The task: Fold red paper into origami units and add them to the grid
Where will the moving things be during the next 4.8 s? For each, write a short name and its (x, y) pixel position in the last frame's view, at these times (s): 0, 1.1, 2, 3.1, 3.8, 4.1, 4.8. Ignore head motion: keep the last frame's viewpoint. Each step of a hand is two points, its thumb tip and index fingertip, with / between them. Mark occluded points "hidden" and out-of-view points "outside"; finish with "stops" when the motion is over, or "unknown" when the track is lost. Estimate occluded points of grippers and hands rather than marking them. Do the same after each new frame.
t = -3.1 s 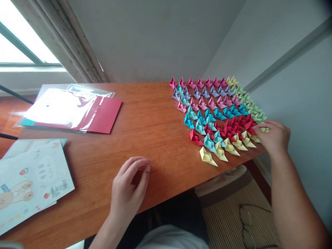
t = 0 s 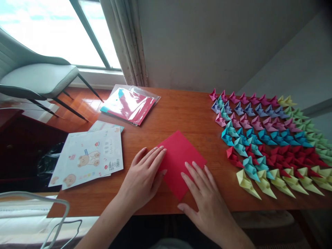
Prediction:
red paper sheet: (179, 162) (189, 189) (186, 183) (187, 168) (186, 168) (186, 168) (193, 173)
left hand: (161, 170)/(166, 151) (164, 164)/(163, 148) (178, 208)/(183, 184) (199, 211)/(198, 179) (198, 205)/(196, 175) (198, 203)/(196, 175) (178, 170)/(176, 154)
right hand: (182, 201)/(181, 174) (203, 211)/(194, 197) (210, 207)/(195, 198) (207, 172)/(203, 158) (204, 166)/(205, 163) (205, 166)/(206, 164) (216, 171)/(218, 165)

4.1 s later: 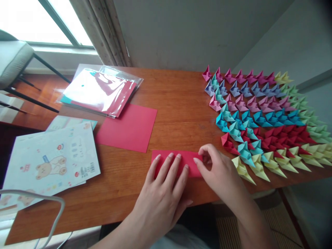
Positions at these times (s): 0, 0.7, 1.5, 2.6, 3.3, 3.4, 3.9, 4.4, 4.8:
red paper sheet: (177, 163) (184, 170) (184, 170) (186, 172) (186, 172) (185, 172) (183, 171) (182, 170) (181, 164)
left hand: (191, 200)/(189, 169) (166, 170)/(164, 150) (164, 166)/(160, 161) (165, 167)/(162, 159) (163, 167)/(162, 160) (163, 167)/(162, 160) (162, 165)/(160, 157) (160, 164)/(158, 164) (158, 156)/(161, 159)
right hand: (198, 158)/(199, 156) (211, 165)/(212, 159) (208, 157)/(210, 154) (212, 160)/(213, 158) (212, 160)/(213, 158) (211, 160)/(213, 158) (207, 159)/(209, 156) (205, 159)/(206, 158) (202, 154)/(201, 157)

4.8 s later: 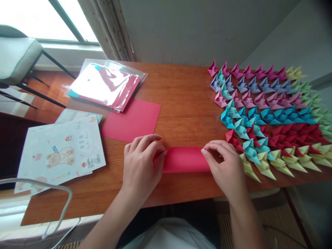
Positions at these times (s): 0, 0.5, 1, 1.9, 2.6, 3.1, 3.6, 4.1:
left hand: (161, 150)/(164, 153) (164, 151)/(171, 147) (175, 157)/(179, 158) (179, 166)/(181, 158) (154, 174)/(166, 159) (197, 209)/(188, 174) (185, 204)/(181, 174) (175, 190)/(183, 172)
right hand: (205, 149)/(205, 152) (202, 148)/(202, 147) (193, 152)/(193, 154) (210, 162)/(203, 153) (193, 164)/(188, 157) (194, 166)/(190, 158) (191, 169)/(189, 159) (191, 174)/(187, 174)

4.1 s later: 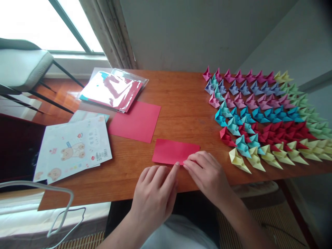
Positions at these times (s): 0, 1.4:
red paper sheet: (176, 152) (187, 177)
left hand: (174, 181)/(180, 164) (178, 167)/(178, 171)

